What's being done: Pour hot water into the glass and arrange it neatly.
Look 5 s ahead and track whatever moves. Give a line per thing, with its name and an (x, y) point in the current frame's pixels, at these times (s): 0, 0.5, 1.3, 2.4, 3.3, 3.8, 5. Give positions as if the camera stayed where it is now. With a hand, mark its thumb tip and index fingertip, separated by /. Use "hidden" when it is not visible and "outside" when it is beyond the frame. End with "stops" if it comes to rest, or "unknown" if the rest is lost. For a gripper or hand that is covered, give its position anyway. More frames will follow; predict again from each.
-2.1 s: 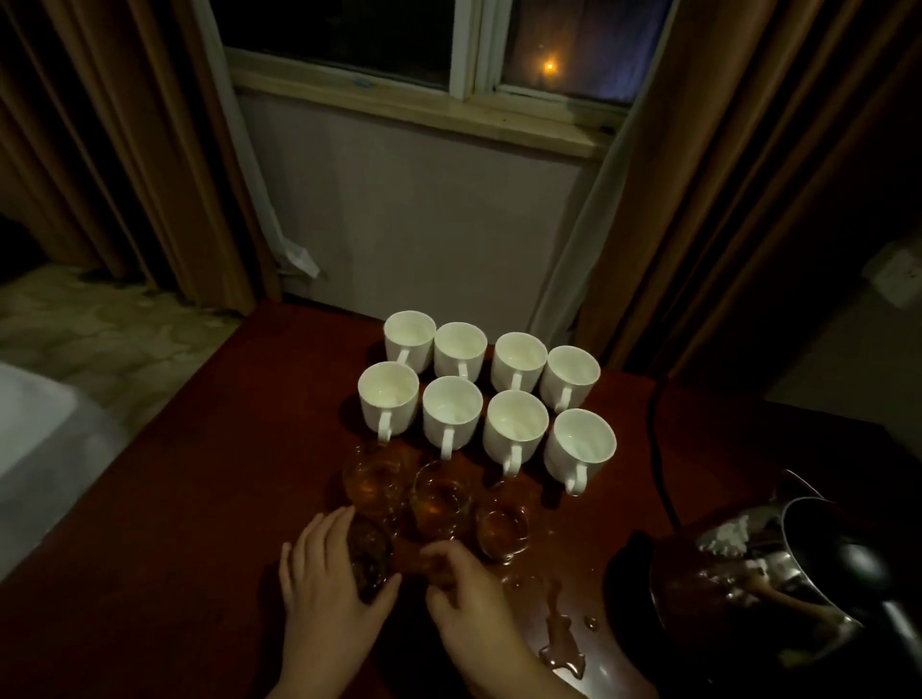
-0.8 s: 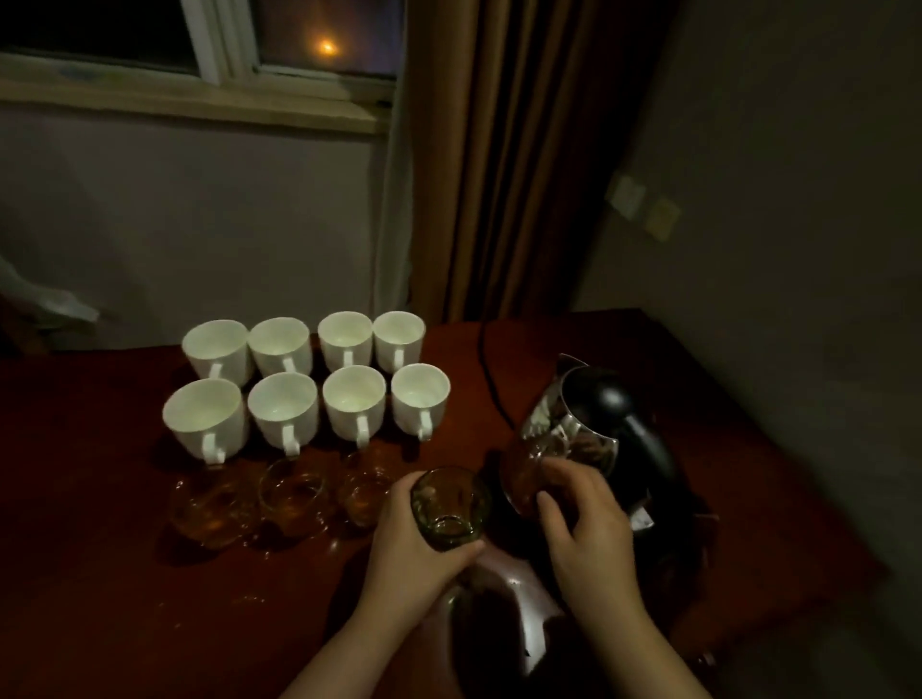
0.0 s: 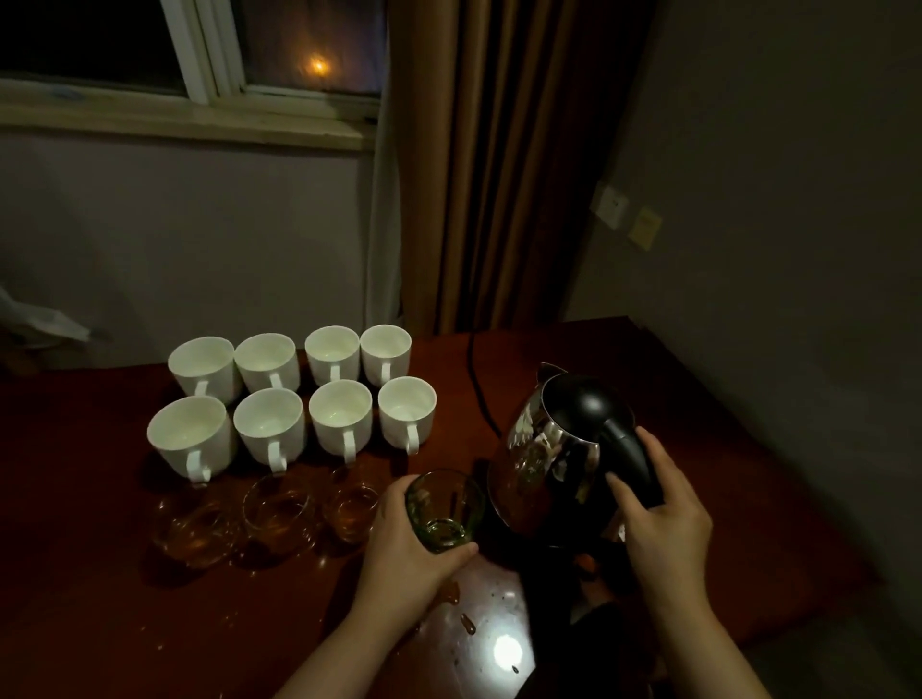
green-tinted drinking glass: (444, 510) (416, 523) (402, 548) (387, 553) (350, 521) (374, 532) (409, 511)
steel electric kettle with black handle: (565, 461) (548, 475) (546, 569) (548, 570) (537, 541) (569, 465) (568, 452)
left hand: (478, 548)/(427, 473) (449, 554)/(398, 484) (419, 580)/(390, 503) (409, 586)/(376, 511) (393, 553)/(325, 487) (413, 566)/(357, 495) (441, 549)/(400, 481)
right hand: (608, 475)/(638, 421) (597, 450)/(599, 385) (549, 531)/(508, 491) (527, 513)/(468, 457) (590, 526)/(579, 444) (613, 471)/(644, 414) (597, 487)/(632, 438)

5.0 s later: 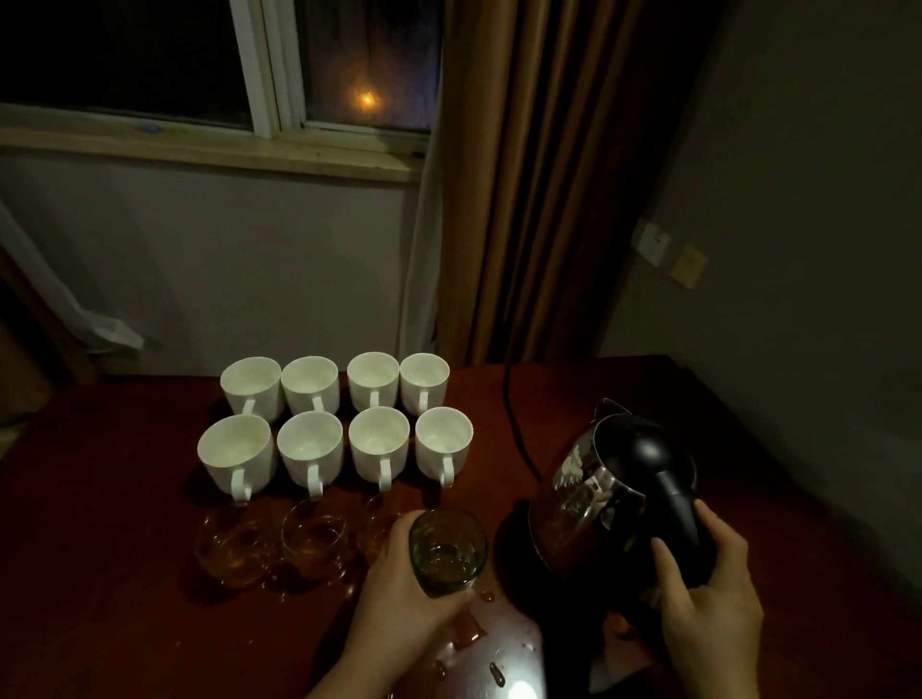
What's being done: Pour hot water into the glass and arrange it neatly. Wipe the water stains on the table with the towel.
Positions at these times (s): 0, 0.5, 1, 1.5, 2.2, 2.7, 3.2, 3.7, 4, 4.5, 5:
green-tinted drinking glass: (448, 551) (460, 545) (456, 549) (466, 549) (462, 514) (463, 517) stops
brown towel with white label: hidden (710, 595) (710, 595) (710, 595) (710, 595) (710, 595) (710, 595) (710, 595) (710, 595) (707, 601) (642, 697)
left hand: (478, 594)/(441, 519) (492, 589)/(455, 512) (489, 588)/(449, 512) (475, 577)/(446, 510) (460, 533)/(428, 473) (458, 540)/(427, 473) (481, 562)/(476, 519) (619, 669)/(623, 647) outside/(698, 611) (697, 671)/(701, 611) outside/(581, 684)
right hand: (644, 542)/(683, 493) (618, 544)/(661, 498) (562, 535)/(570, 481) (471, 568)/(472, 537) (475, 523)/(471, 499) (470, 528)/(471, 499) (476, 574)/(486, 544) (635, 668)/(619, 630) (712, 639)/(711, 595) (718, 628)/(707, 597) (693, 654)/(688, 658)

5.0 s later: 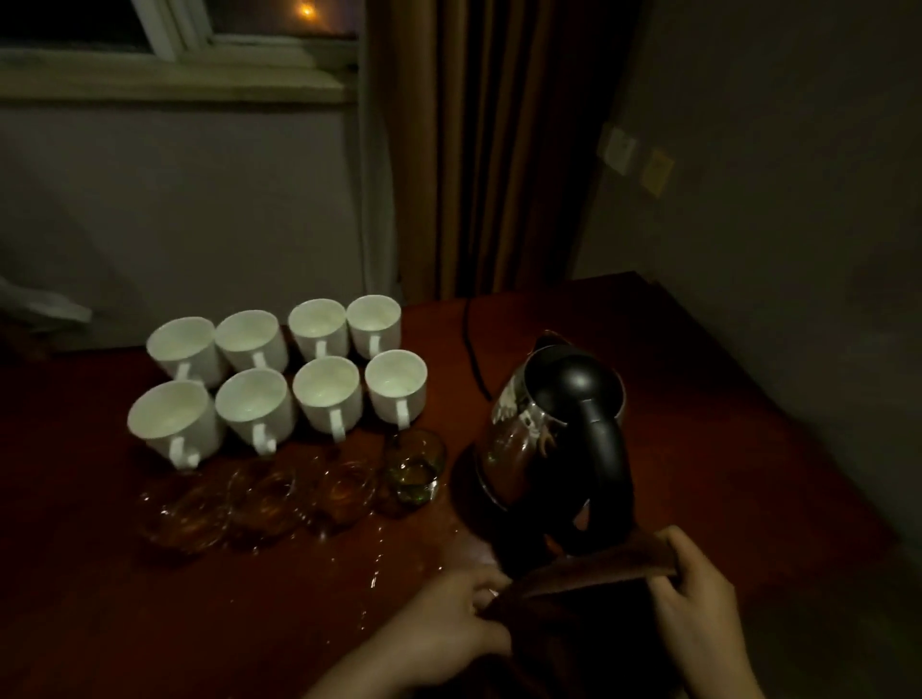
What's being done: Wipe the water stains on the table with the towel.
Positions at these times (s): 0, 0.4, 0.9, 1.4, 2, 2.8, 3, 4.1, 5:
green-tinted drinking glass: (413, 468) (413, 468) (413, 468) (413, 468) (413, 468) (413, 468) (423, 461) (414, 441) (412, 460)
brown towel with white label: (583, 613) (413, 606) (370, 584) (368, 581) (356, 596) (422, 572) (440, 573) (487, 563) (478, 572)
left hand: (506, 644)/(527, 606) (329, 561)/(341, 526) (363, 618)/(354, 547) (340, 604)/(311, 541) (298, 646)/(279, 556) (436, 482)/(412, 394) (433, 476)/(414, 398) (437, 459)/(395, 391) (365, 507)/(336, 413)
right hand: (639, 564)/(632, 568) (491, 490)/(495, 512) (440, 555)/(458, 529) (510, 502)/(503, 507) (277, 601)/(345, 527) (345, 628)/(371, 535) outside/(389, 581) (447, 668)/(426, 578) (411, 635)/(427, 537)

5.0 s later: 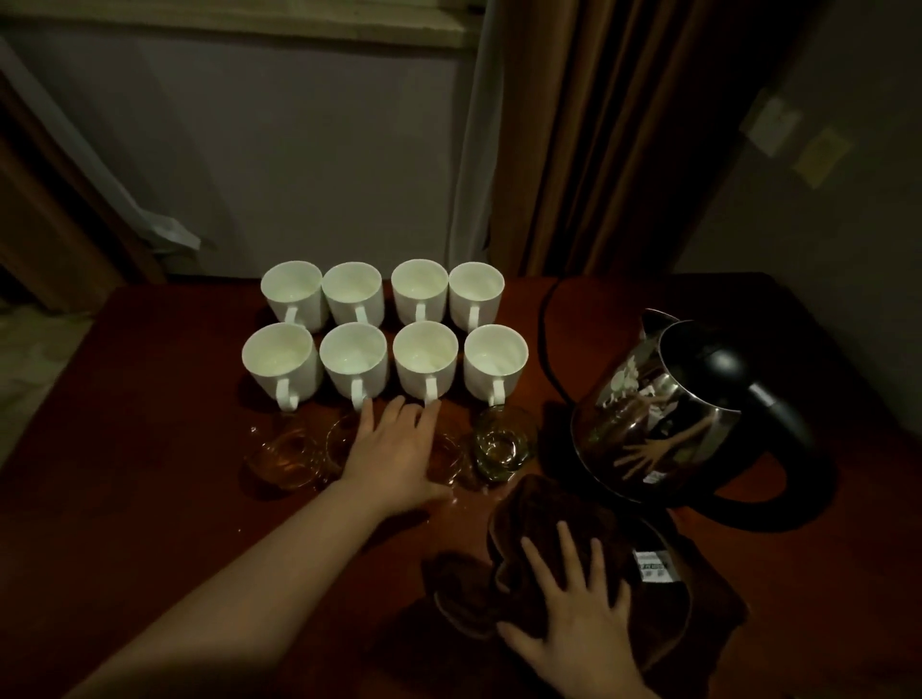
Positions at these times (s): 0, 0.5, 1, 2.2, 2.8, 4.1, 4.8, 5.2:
brown towel with white label: (569, 576) (451, 539) (491, 587) (420, 606) (369, 533) (453, 584) (298, 521) (255, 586)
clear drinking glass: (449, 451) (426, 420) (429, 424) (431, 438) stops
clear drinking glass: (343, 444) hidden hidden (359, 444) (327, 415) (362, 442) stops
clear drinking glass: (285, 453) (285, 453) (285, 453) hidden hidden (282, 446) (141, 449) (162, 447)
left hand: (457, 483)/(439, 382) (448, 445)/(429, 370) (449, 450)/(426, 378) (379, 470)/(349, 401) (347, 438)/(317, 371) (311, 474)/(250, 396) (186, 467)/(113, 413) (201, 466)/(139, 404)
right hand: (490, 621)/(513, 525) (375, 591)/(414, 485) (443, 656)/(447, 610) outside/(345, 602) (298, 561)/(331, 472) (375, 645)/(424, 540) (186, 550)/(269, 466) (205, 663)/(210, 575)

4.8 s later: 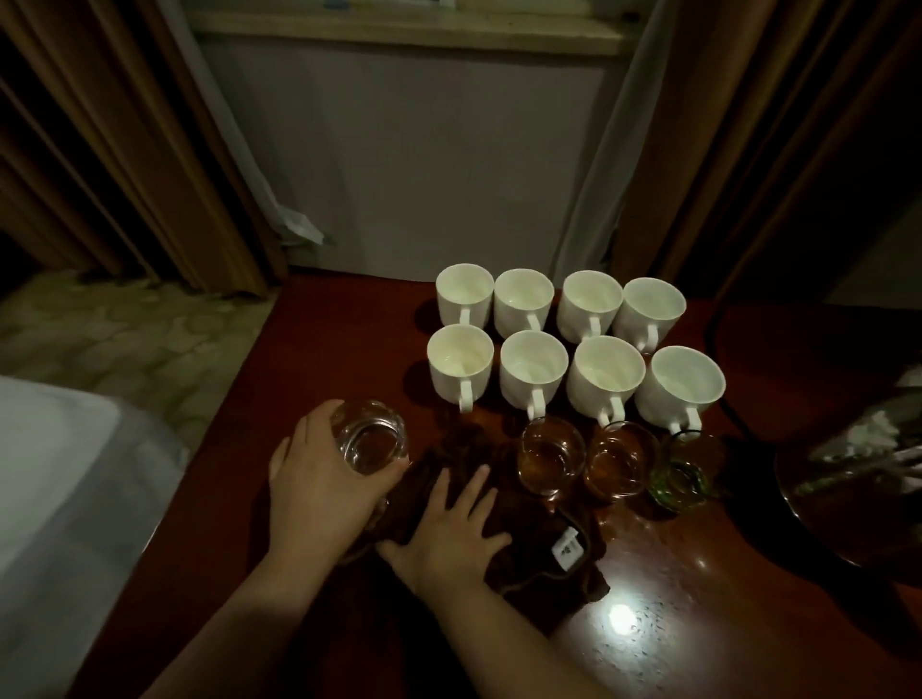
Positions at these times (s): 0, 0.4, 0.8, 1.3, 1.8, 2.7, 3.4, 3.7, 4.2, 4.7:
brown towel with white label: (475, 526) (443, 585) (525, 583) (576, 612) (674, 641) (597, 642) (437, 610) (574, 610) (378, 602) (485, 629)
clear drinking glass: (369, 437) (385, 437) (427, 427) (455, 436) (457, 444) stops
left hand: (407, 460)/(343, 398) (420, 461)/(362, 393) (459, 451)/(413, 392) (485, 457)/(441, 407) (406, 511)/(355, 466) (643, 656)/(616, 536) outside/(491, 594) outside/(612, 600) (350, 659)/(379, 576) (522, 646)/(541, 590)
right hand: (378, 537)/(444, 466) (404, 655)/(400, 566) (448, 607)/(483, 523) outside/(557, 596) (597, 659)/(621, 571) (683, 590)/(715, 536) (584, 650)/(598, 560) (582, 641)/(582, 526) (365, 657)/(349, 551) (511, 693)/(505, 591)

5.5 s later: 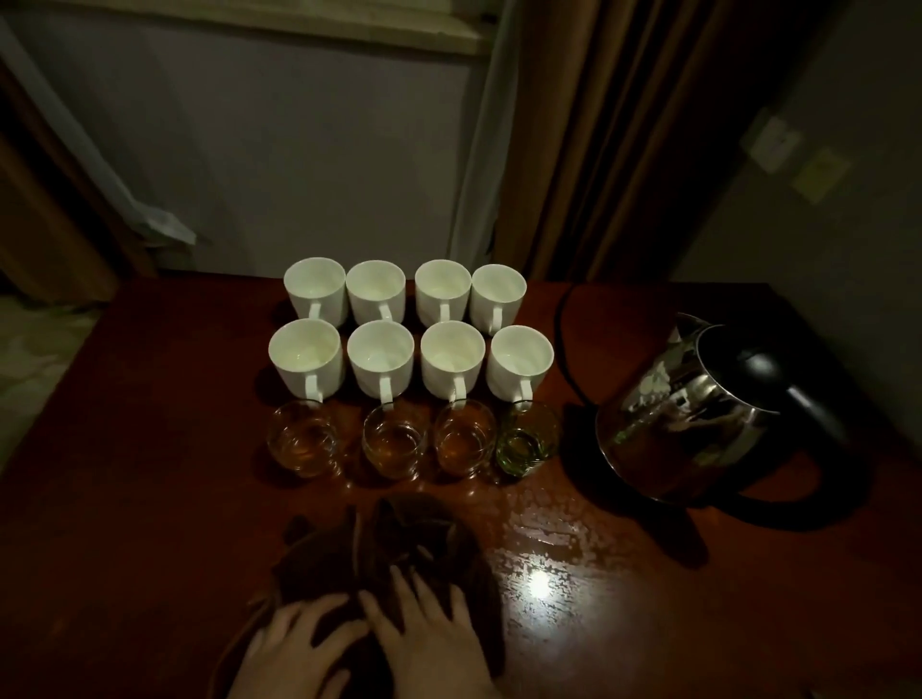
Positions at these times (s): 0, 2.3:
steel electric kettle with black handle: (702, 415) (634, 341)
right hand: (377, 656)/(361, 575) (698, 394)/(714, 387)

